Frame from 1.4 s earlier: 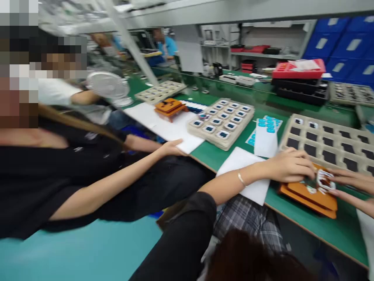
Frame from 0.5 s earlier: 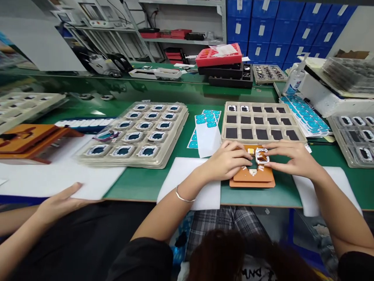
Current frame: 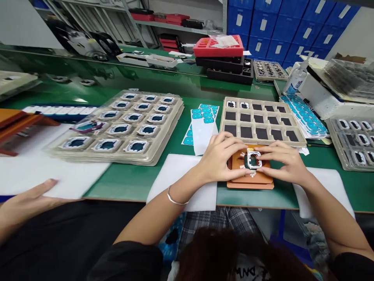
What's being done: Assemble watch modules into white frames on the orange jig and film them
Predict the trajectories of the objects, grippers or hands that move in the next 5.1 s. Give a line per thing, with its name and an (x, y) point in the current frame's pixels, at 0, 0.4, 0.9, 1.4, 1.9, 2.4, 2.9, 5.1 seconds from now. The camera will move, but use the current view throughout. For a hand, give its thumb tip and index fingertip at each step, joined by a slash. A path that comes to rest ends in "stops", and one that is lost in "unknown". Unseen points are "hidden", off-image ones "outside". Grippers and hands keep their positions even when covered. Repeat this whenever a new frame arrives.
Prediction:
white watch frame: (254, 160) (251, 160) (253, 160) (253, 164) (206, 124) (206, 134) (205, 137) (184, 96)
teal-edged watch module: (253, 162) (251, 161) (253, 160) (253, 164) (206, 124) (206, 134) hidden (184, 96)
white backing sheet with teal films: (204, 131) (204, 131) (204, 131) (204, 131) (204, 131) (204, 131) (204, 130) (190, 131)
left hand: (253, 174)/(248, 151) (253, 171)/(248, 153) (254, 174)/(254, 152) (256, 179)/(256, 154) (209, 129)/(214, 123) (209, 144)/(203, 144) (211, 143)/(205, 132) (206, 116)/(209, 104)
right hand: (259, 167)/(256, 161) (256, 169)/(252, 163) (255, 170)/(255, 161) (260, 176)/(259, 172) (262, 166)/(262, 165) (263, 170)/(262, 170) (263, 171)/(261, 172) unknown

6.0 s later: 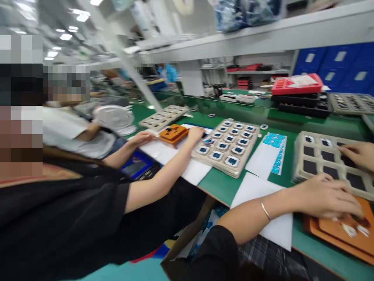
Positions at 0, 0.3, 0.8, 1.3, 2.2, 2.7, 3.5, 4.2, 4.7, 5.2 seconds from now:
white watch frame: (326, 143) (326, 143) (323, 142) (362, 204) (360, 206) (344, 207) (359, 209) (373, 213) outside (273, 149)
teal-edged watch module: hidden hidden (343, 220) (339, 212) (342, 210) (340, 209) (349, 210) (367, 215) (368, 218) (271, 150)
left hand: (340, 208)/(354, 218) (333, 208)/(342, 216) (326, 203)/(346, 219) (325, 202)/(336, 216) (333, 203)/(335, 208) (341, 220)/(332, 197) (369, 239)/(361, 202) (371, 231)/outside (371, 238)/outside (268, 155)/(273, 144)
right hand: (333, 146)/(336, 153) (346, 139)/(336, 137) (315, 143)/(312, 138) (368, 213)/(362, 208) (364, 220)/(355, 209) (349, 221)/(340, 208) (350, 225)/(357, 206) outside outside outside/(365, 203)

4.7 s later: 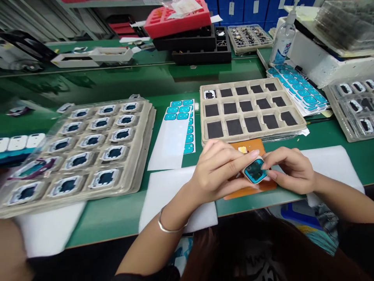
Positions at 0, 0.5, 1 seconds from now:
white watch frame: (255, 171) (172, 126) hidden
teal-edged watch module: (255, 171) (173, 127) hidden
left hand: (261, 187)/(264, 155) (170, 136)/(173, 118) (185, 138)/(182, 134)
right hand: (266, 173)/(262, 173) (263, 165)/(255, 153) (259, 170)/(252, 169)

